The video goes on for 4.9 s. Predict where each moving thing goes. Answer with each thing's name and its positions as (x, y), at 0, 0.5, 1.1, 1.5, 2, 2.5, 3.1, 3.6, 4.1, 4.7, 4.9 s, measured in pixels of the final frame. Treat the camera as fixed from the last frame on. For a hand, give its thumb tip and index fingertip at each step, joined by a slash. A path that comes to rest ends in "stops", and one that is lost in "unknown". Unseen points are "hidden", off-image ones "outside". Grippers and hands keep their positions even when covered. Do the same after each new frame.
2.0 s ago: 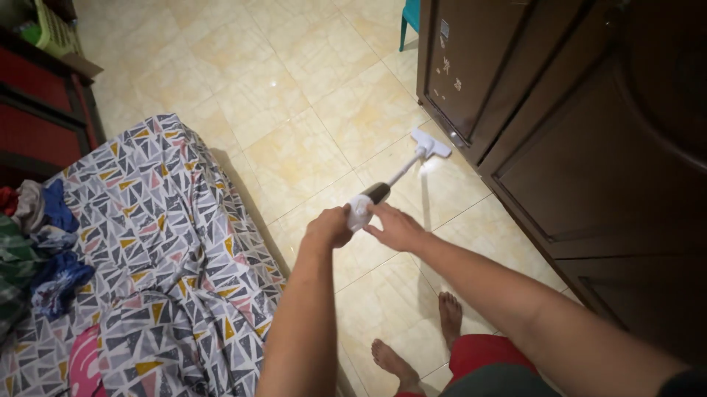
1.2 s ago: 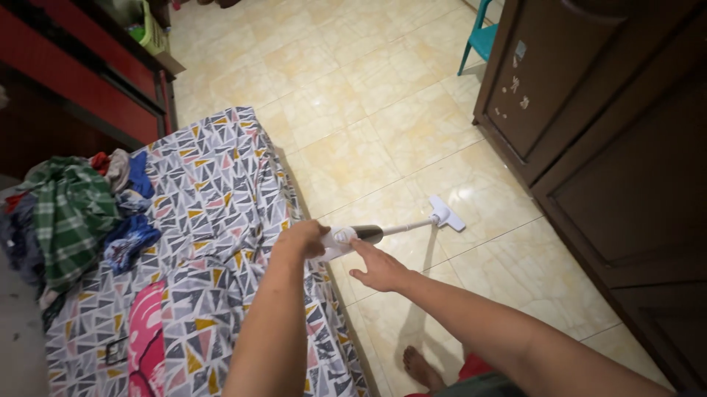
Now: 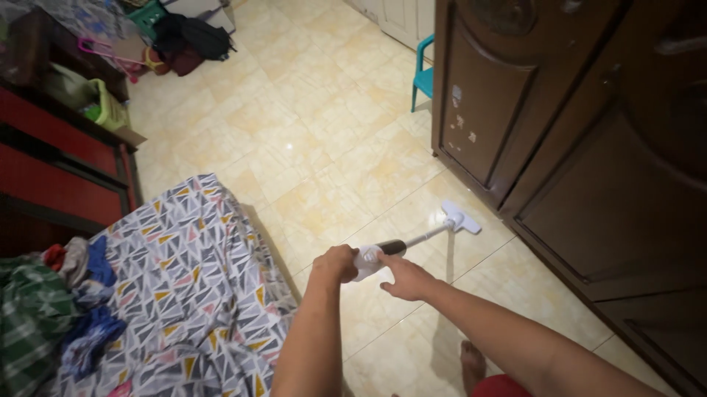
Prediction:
white stick vacuum cleaner: (402, 246) (325, 304) (404, 248) (446, 222) (375, 271) (304, 314) (395, 211) (388, 210) (317, 291) (323, 271) (350, 234)
left hand: (348, 268)/(358, 248) (257, 327)/(271, 299) (349, 271)/(357, 249) (394, 244)/(397, 231) (317, 294)/(322, 280) (238, 340)/(247, 321) (367, 235)/(360, 226) (362, 238)/(357, 232) (272, 316)/(266, 308) (279, 301)/(275, 297) (313, 257)/(309, 252)
right hand: (383, 284)/(380, 249) (303, 352)/(296, 308) (380, 290)/(378, 254) (421, 263)/(421, 228) (353, 313)/(349, 274) (284, 370)/(280, 324) (372, 234)/(374, 213) (369, 249)/(371, 223) (294, 328)/(291, 295) (305, 312)/(303, 278) (333, 274)/(334, 242)

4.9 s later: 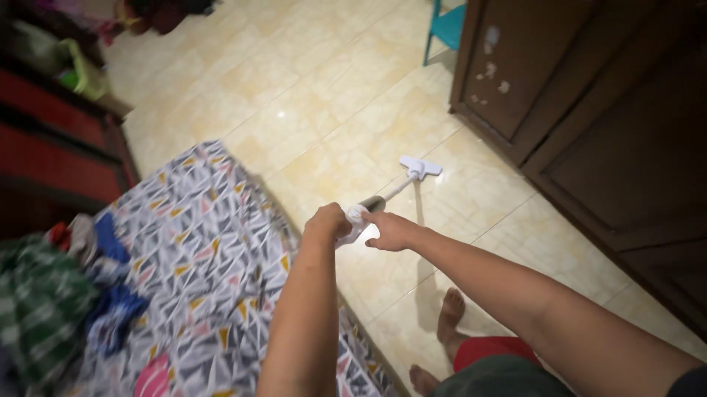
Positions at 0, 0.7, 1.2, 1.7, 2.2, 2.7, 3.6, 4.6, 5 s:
white stick vacuum cleaner: (382, 201) (430, 153) (396, 221) (444, 210) (498, 180) (435, 200) (460, 182) (480, 167) (438, 162)
left hand: (345, 228)/(339, 223) (406, 181)/(393, 174) (343, 233)/(339, 228) (386, 223)/(380, 212) (456, 198)/(449, 185) (384, 208)/(384, 195) (411, 189)/(414, 177) (433, 171)/(433, 160) (389, 154)/(392, 143)
right hand: (368, 244)/(364, 211) (408, 186)/(411, 161) (353, 240)/(369, 212) (401, 229)/(414, 207) (459, 201)/(471, 182) (394, 215)/(412, 194) (425, 193)/(439, 176) (444, 176)/(457, 159) (401, 167)/(421, 153)

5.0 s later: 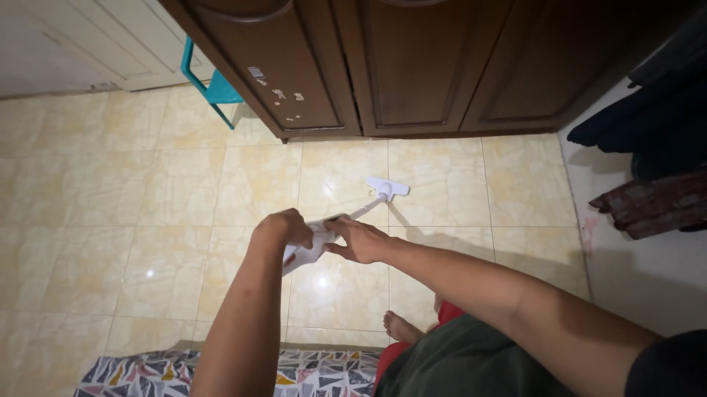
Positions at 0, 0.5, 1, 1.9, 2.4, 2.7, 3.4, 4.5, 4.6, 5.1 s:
white stick vacuum cleaner: (346, 218) (369, 190) (392, 178) (399, 178) (417, 164) (414, 185) (407, 176) (399, 186) (399, 191) (403, 169)
left hand: (308, 248)/(298, 237) (338, 212)/(332, 199) (363, 203)/(354, 198) (355, 194)/(345, 185) (381, 179)/(374, 177) (369, 202)/(362, 196) (361, 188)/(354, 176) (348, 194)/(343, 189) (344, 200)/(340, 192) (353, 172)/(350, 169)
right hand: (328, 249)/(328, 224) (356, 213)/(353, 194) (377, 206)/(371, 190) (374, 200)/(377, 180) (392, 186)/(396, 166) (389, 209)/(392, 188) (379, 201)/(386, 177) (371, 213)/(375, 184) (372, 219)/(375, 188) (375, 201)/(382, 169)

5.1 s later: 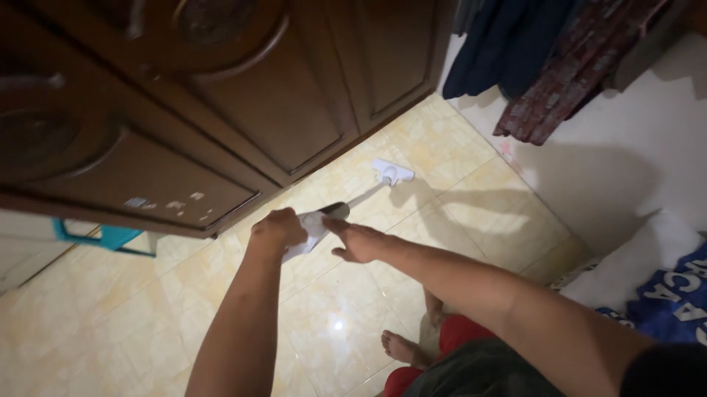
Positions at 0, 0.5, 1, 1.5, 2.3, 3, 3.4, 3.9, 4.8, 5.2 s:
white stick vacuum cleaner: (345, 207) (352, 212) (324, 249) (313, 227) (380, 168) (343, 239) (387, 216) (442, 183) (286, 251) (314, 217)
left hand: (296, 239)/(291, 235) (310, 237)/(305, 228) (268, 274)/(267, 262) (253, 247)/(251, 230) (339, 183)/(333, 172) (273, 252)/(270, 236) (328, 229)/(323, 209) (396, 204)/(387, 189) (230, 256)/(234, 237) (268, 227)/(267, 229)
right hand: (333, 253)/(324, 217) (338, 252)/(335, 225) (302, 292)/(301, 251) (281, 270)/(283, 229) (355, 207)/(361, 175) (300, 280)/(309, 238) (350, 255)/(360, 213) (405, 224)/(421, 185) (245, 280)/(264, 241) (287, 247)/(302, 212)

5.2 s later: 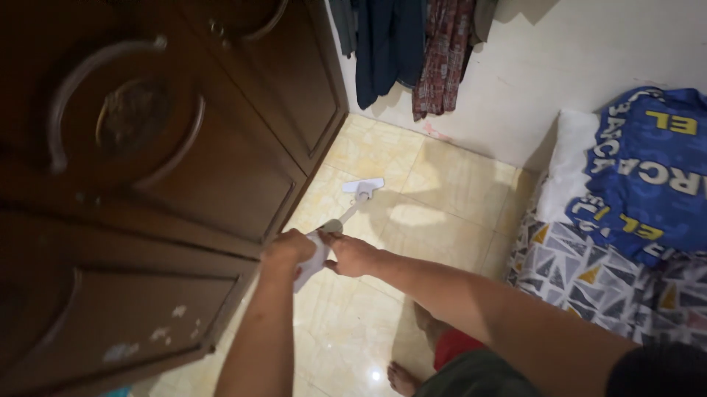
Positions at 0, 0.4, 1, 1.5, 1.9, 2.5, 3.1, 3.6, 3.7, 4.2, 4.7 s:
white stick vacuum cleaner: (337, 224) (348, 173) (334, 201) (318, 225) (310, 280) (341, 223) (302, 295) (293, 305) (309, 295) (402, 226) (379, 252)
left hand: (306, 248)/(304, 255) (335, 197)/(320, 196) (319, 223)/(304, 219) (281, 253)/(271, 230) (281, 324)/(272, 314) (335, 250)/(323, 252) (266, 327)/(260, 324) (248, 323)/(244, 309) (264, 314)/(259, 297) (384, 249)/(374, 241) (353, 280)/(342, 265)
right hand: (326, 265)/(321, 230) (342, 216)/(336, 186) (331, 244)/(324, 209) (307, 266)/(299, 234) (312, 331)/(300, 295) (346, 271)/(337, 234) (296, 342)/(282, 302) (293, 356)/(283, 306) (304, 347)/(301, 295) (389, 266)/(394, 233) (357, 281)/(364, 252)

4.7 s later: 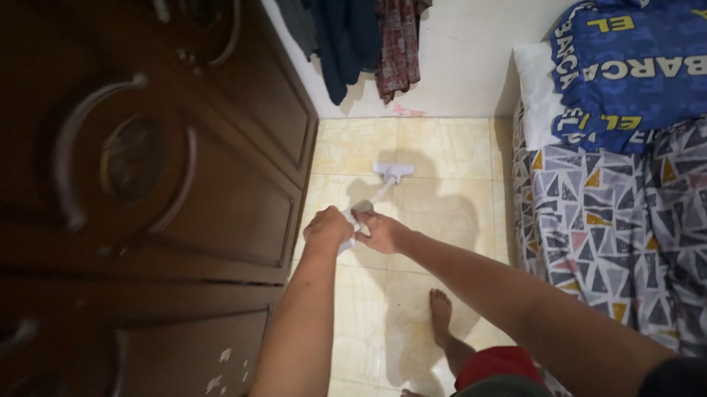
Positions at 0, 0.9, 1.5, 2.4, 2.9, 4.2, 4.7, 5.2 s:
white stick vacuum cleaner: (368, 204) (257, 305) (408, 171) (361, 280) (364, 294) (484, 195) (412, 283) (373, 318)
left hand: (351, 234)/(337, 225) (211, 328)/(200, 332) (397, 198)/(382, 193) (338, 312)/(326, 297) (328, 326)/(323, 322) (480, 217)/(461, 219) (391, 304)/(380, 293) (360, 339)/(350, 344)
right hand: (354, 236)/(353, 210) (232, 339)/(236, 298) (393, 205)/(391, 178) (341, 311)/(349, 274) (350, 337)/(352, 296) (466, 228)/(468, 210) (392, 312)/(395, 287) (356, 346)/(362, 313)

